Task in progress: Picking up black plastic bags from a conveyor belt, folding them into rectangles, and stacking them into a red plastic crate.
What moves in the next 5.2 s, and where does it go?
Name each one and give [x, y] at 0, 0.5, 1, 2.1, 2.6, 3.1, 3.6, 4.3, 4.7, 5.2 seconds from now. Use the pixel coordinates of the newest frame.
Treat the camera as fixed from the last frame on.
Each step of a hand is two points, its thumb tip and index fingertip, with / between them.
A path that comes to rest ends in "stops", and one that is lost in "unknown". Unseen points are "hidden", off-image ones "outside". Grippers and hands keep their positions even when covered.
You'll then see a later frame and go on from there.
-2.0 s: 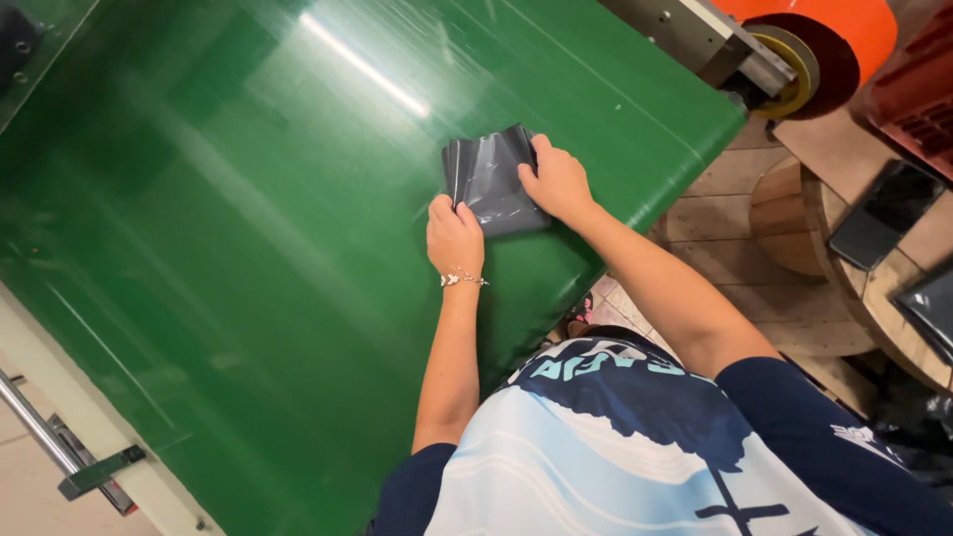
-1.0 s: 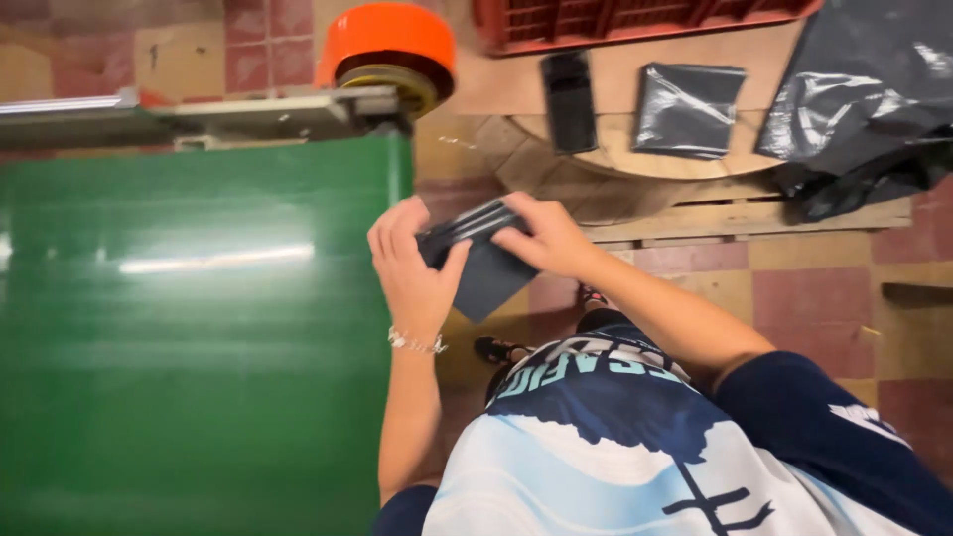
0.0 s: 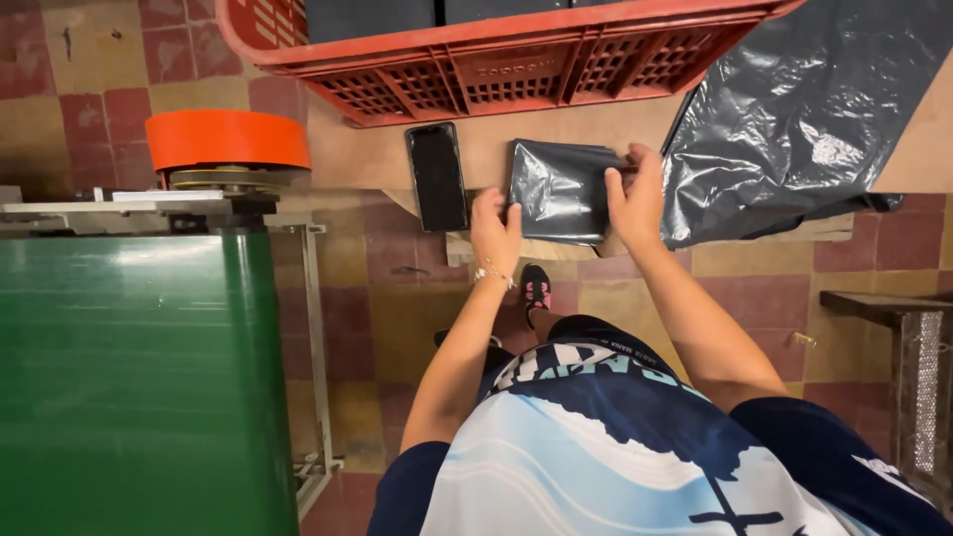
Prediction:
folded black plastic bags: [566, 191] [542, 191] [557, 194] [557, 194] [557, 194] [557, 194] hidden hidden hidden hidden
black plastic bag: hidden hidden hidden outside outside [105, 487] [25, 533] [97, 423] [61, 452] [80, 463]
left hand: [518, 206]/[502, 191] [567, 242]/[539, 194] [558, 248]/[544, 196] [390, 446]/[375, 428] outside [244, 521]/[239, 512] outside [24, 503]/[23, 515] [8, 535]/[55, 467] [106, 524]/[115, 512]
right hand: [611, 170]/[624, 151] [556, 174]/[556, 138] [579, 169]/[579, 149] [391, 328]/[384, 316] [238, 419]/[221, 403] [244, 360]/[279, 321] [160, 353]/[143, 335] [17, 383]/outside [4, 397]/outside [128, 373]/[109, 386]

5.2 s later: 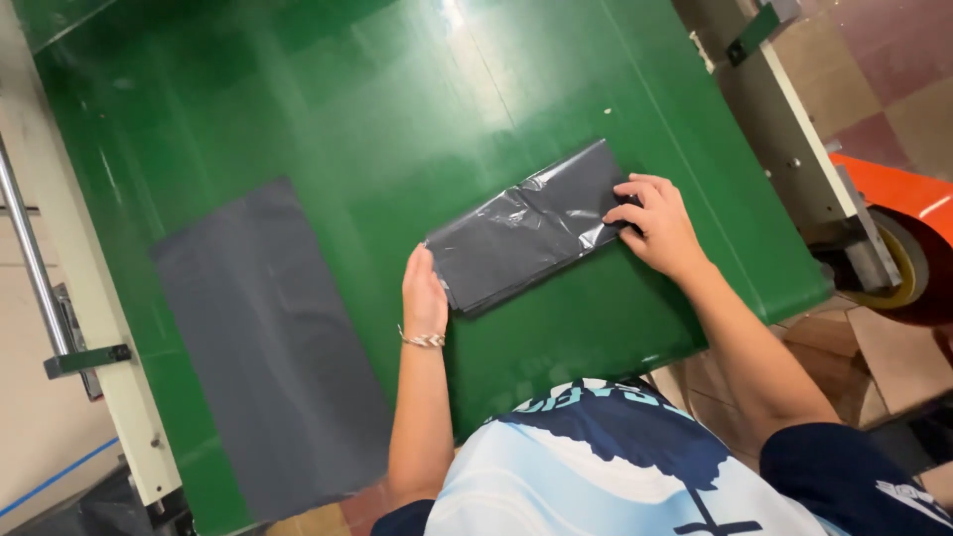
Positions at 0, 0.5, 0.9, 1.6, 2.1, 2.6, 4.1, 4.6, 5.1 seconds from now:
black plastic bag: [524, 226] [539, 237] [540, 231] [579, 232] [565, 245] stops
black plastic bag: [271, 350] [271, 350] [271, 350] [271, 350] [271, 350] [269, 359] [291, 272] [281, 311] [272, 326]
left hand: [428, 251]/[424, 240] [536, 262]/[501, 221] [502, 302]/[494, 306] [521, 230]/[506, 242] [449, 332]/[429, 326] [270, 514]/[273, 511] [215, 279]/[208, 275] [169, 327]/[199, 313] [236, 388]/[229, 385]
right hand: [624, 227]/[611, 218] [515, 245]/[512, 190] [542, 285]/[521, 242] [611, 246]/[607, 246] [583, 309]/[584, 288] [401, 485]/[342, 489] [289, 202]/[300, 180] [315, 325]/[294, 328] [325, 343]/[311, 337]

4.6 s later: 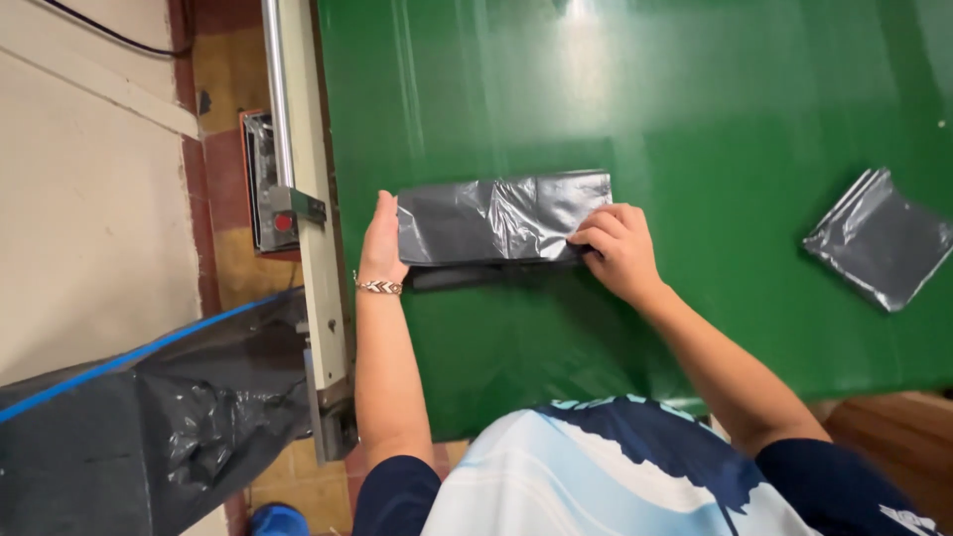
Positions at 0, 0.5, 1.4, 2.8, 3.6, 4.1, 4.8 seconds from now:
black plastic bag: [503, 220] [504, 232] [561, 244] [844, 234] outside outside outside
left hand: [378, 199]/[406, 195] [455, 288]/[451, 281] [541, 235]/[514, 237] [846, 219]/[824, 194] outside outside outside
right hand: [584, 243]/[575, 238] [582, 266]/[575, 254] [586, 269]/[576, 268] [903, 257]/[945, 235] outside outside outside

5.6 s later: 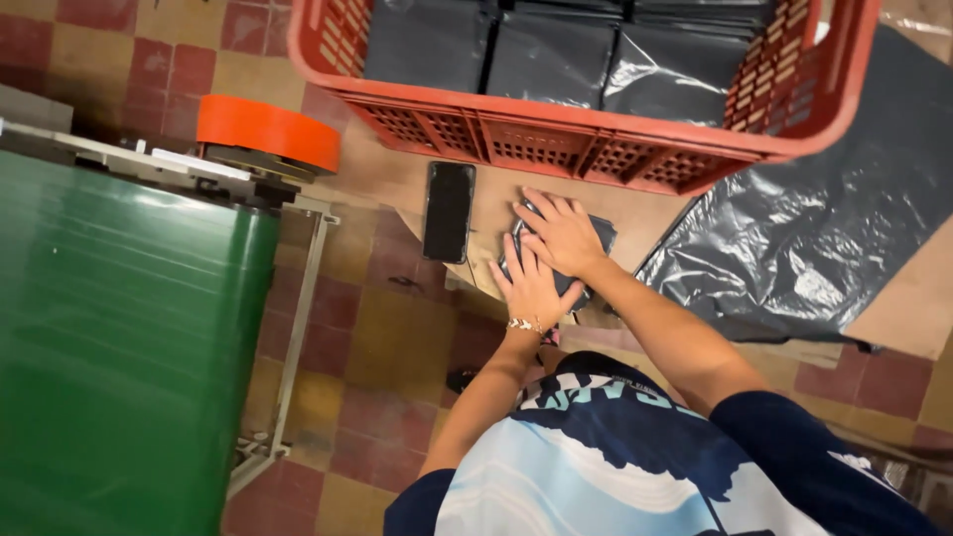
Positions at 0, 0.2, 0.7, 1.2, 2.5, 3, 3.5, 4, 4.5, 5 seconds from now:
left hand: [581, 285]/[539, 239] [582, 288]/[538, 240] [544, 297]/[506, 254] outside outside outside outside outside outside outside
right hand: [520, 239]/[514, 206] [519, 241]/[512, 206] [517, 234]/[505, 206] [432, 315]/[431, 312] outside outside outside outside outside outside

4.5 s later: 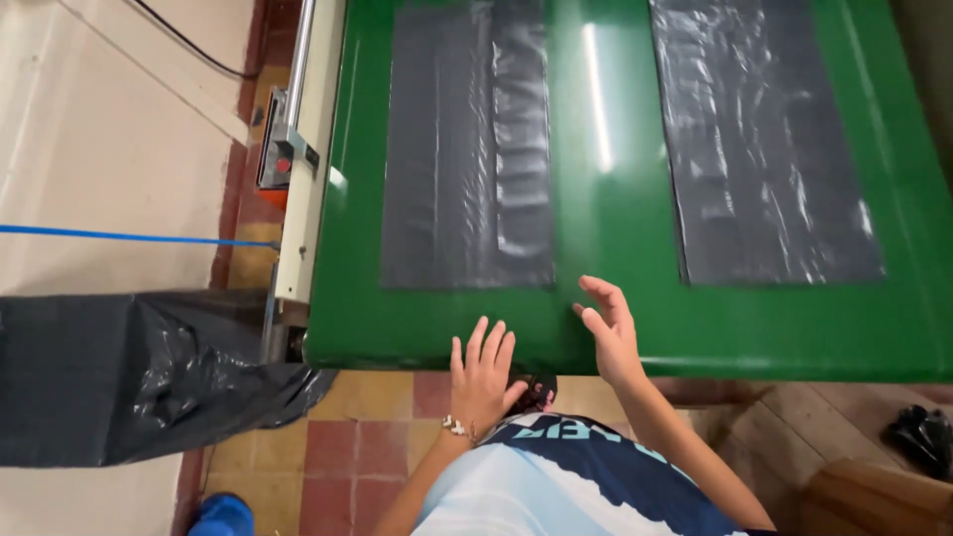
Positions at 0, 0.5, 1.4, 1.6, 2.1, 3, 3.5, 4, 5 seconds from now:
black plastic bag: [468, 146] [461, 229] [469, 200] [482, 192] [485, 199] [467, 223] [473, 234] [477, 242] [479, 247]
left hand: [523, 384]/[511, 337] [496, 364]/[509, 346] [404, 203]/[398, 191] [416, 127]/[411, 118] [411, 121]/[397, 106] [388, 203]/[372, 188] [468, 238]/[445, 197] [444, 296]/[430, 290] [516, 270]/[506, 241]
right hand: [583, 309]/[586, 284] [547, 361]/[527, 315] [554, 233]/[552, 225] [540, 143]/[546, 141] [534, 132]/[545, 110] [527, 248]/[530, 241] [451, 235]/[475, 187] [451, 295]/[445, 266] [646, 370]/[631, 374]

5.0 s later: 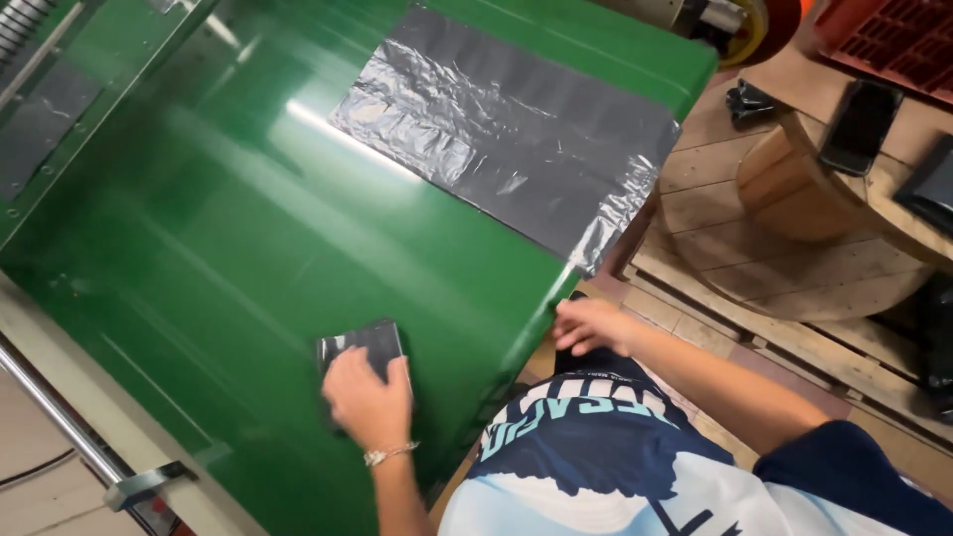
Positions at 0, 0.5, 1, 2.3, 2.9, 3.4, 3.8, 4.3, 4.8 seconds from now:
black plastic bag: [503, 134] [513, 127] [517, 144] [473, 160] [499, 175] [501, 170] [499, 174] [519, 171] [527, 161]
left hand: [396, 362]/[365, 354] [577, 246]/[579, 218] [562, 219]/[565, 210] [412, 149]/[434, 151] [411, 211]/[425, 195] [513, 163]/[479, 142] [516, 207]/[456, 189] [551, 214]/[546, 217] [496, 152]/[491, 181]
right hand: [555, 304]/[554, 315] [591, 229]/[592, 226] [673, 136]/[656, 126] [449, 79]/[439, 64] [562, 132]/[549, 129] [484, 171]/[460, 140] [510, 160]/[493, 113] [552, 232]/[527, 224] [555, 145]/[542, 153]

